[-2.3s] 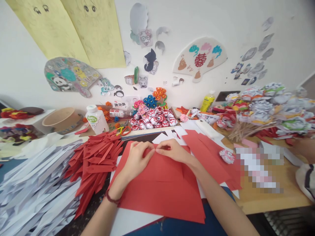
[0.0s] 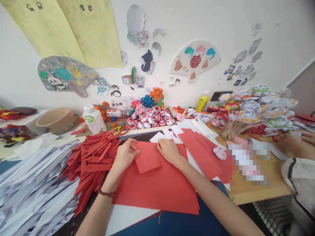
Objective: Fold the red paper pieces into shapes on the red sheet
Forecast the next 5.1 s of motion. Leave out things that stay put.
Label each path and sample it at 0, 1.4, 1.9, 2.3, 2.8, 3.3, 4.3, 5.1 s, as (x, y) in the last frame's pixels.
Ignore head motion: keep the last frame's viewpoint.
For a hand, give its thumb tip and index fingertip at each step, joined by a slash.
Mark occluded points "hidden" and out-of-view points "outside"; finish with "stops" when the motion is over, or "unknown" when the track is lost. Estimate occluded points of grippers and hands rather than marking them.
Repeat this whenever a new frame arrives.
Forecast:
red paper piece: (148, 158) (153, 142) (154, 141) (151, 143) (152, 146) (152, 148) (152, 147) (153, 150)
left hand: (139, 151)/(137, 144) (139, 130)/(143, 131) (149, 137)/(152, 139) (140, 132)/(151, 134) (154, 140)/(153, 139) (155, 142)/(154, 140) (151, 141)/(149, 143) (150, 141)/(149, 142)
right hand: (159, 143)/(160, 146) (159, 136)/(157, 140) (158, 137)/(159, 143) (158, 137)/(158, 141) (156, 140)/(155, 147) stops

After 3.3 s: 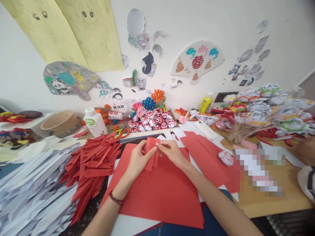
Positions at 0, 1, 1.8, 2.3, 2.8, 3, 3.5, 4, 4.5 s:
red paper piece: (152, 153) (152, 151) (153, 155) (154, 159) (155, 156) (155, 155) (156, 151) (158, 147) (159, 144)
left hand: (156, 147)/(154, 144) (151, 146)/(150, 147) (150, 145)/(150, 147) (147, 142)/(147, 149) (150, 145)/(150, 150) (150, 146)/(150, 151) (153, 148)/(151, 154) (155, 149)/(152, 158) (152, 148)/(151, 158)
right hand: (157, 143)/(159, 153) (158, 143)/(157, 147) (158, 144)/(159, 152) (157, 147)/(158, 153) (159, 144)/(159, 151) (159, 143)/(160, 151) (162, 140)/(162, 147) (164, 137)/(163, 142) (166, 136)/(164, 140)

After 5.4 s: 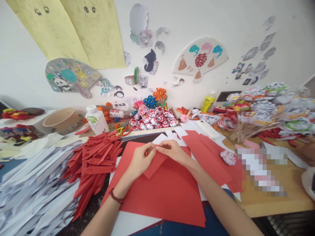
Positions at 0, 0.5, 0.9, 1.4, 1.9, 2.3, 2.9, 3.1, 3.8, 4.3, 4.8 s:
red paper piece: (155, 164) (156, 163) (160, 152) (156, 146) (156, 160) (162, 164) (147, 144) (150, 145) (161, 150) (156, 154) (156, 166)
left hand: (156, 149)/(156, 154) (155, 152)/(153, 157) (149, 151)/(147, 156) (145, 140)/(147, 142) (150, 149)/(149, 154) (156, 153)/(156, 157) (136, 138)/(136, 141) (142, 139)/(142, 143) (157, 152)/(158, 140) (154, 146)/(154, 145) (157, 149)/(156, 151)
right hand: (158, 148)/(159, 153) (159, 146)/(161, 152) (167, 136)/(167, 141) (167, 135)/(165, 138) (159, 151)/(157, 155) (162, 155)/(160, 159) (162, 140)/(163, 147) (161, 142)/(161, 147) (162, 141)/(171, 147) (161, 143)/(160, 144) (159, 151)/(158, 153)

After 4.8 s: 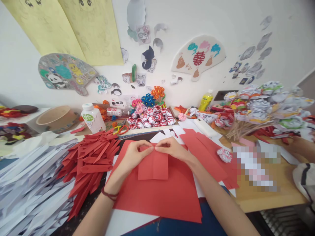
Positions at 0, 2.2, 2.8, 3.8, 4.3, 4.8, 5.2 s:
red paper piece: (153, 164) (151, 141) (141, 140) (141, 153) hidden hidden hidden
red paper piece: hidden hidden hidden hidden hidden (163, 145) (155, 140)
small red paper piece: hidden hidden (164, 135) (158, 153) (158, 154) hidden hidden
left hand: (154, 147)/(154, 149) (147, 141)/(148, 140) (140, 139)/(136, 146) (137, 142)/(136, 143) (150, 147)/(151, 149) (153, 145)/(151, 144) (145, 141)/(145, 137)
right hand: (156, 148)/(155, 151) (158, 146)/(161, 150) (163, 138)/(165, 144) (164, 144)/(165, 140) (163, 146)/(166, 143) (165, 135)/(167, 136) (160, 139)/(159, 141)

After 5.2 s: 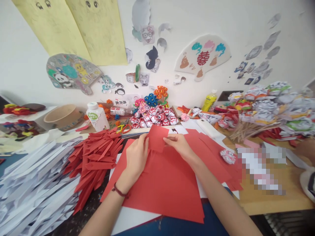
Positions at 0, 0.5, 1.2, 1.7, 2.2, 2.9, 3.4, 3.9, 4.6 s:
red paper piece: (158, 139) (158, 139) (158, 147) (157, 147) (157, 148) (162, 154) (161, 150) (163, 145) (159, 146)
left hand: (148, 140)/(148, 136) (155, 141)/(154, 136) (158, 145)/(157, 141) (157, 144)/(157, 142) (158, 143)/(157, 142) (154, 141)/(155, 146) (158, 144)/(155, 151) (160, 147)/(156, 152) (152, 142)/(154, 146)
right hand: (164, 139)/(161, 140) (161, 143)/(157, 142) (161, 142)/(163, 148) (161, 144)/(163, 150) (161, 145)/(164, 150) (161, 146)/(166, 152) (163, 141)/(168, 148) (166, 137)/(169, 144) (163, 140)/(163, 140)

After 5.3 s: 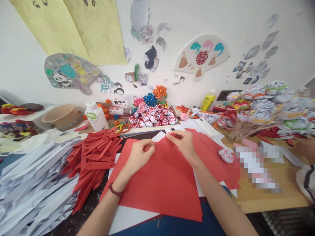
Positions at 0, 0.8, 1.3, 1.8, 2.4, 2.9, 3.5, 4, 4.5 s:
red paper piece: (161, 147) (161, 157) (156, 147) (156, 142) (160, 149) (160, 155) (160, 162) (161, 165) (155, 153)
left hand: (152, 147)/(153, 151) (156, 146)/(155, 150) (144, 139)/(142, 144) (154, 143)/(153, 135) (157, 145)/(156, 137) (158, 145)/(158, 146) (156, 146)/(157, 148) (158, 147)/(158, 150) unknown
right hand: (167, 135)/(167, 137) (159, 149)/(158, 152) (170, 143)/(171, 146) (162, 138)/(166, 145) (166, 140)/(174, 146) (162, 143)/(163, 145) (160, 146)/(160, 149) (160, 147)/(160, 151) (162, 143)/(161, 144)

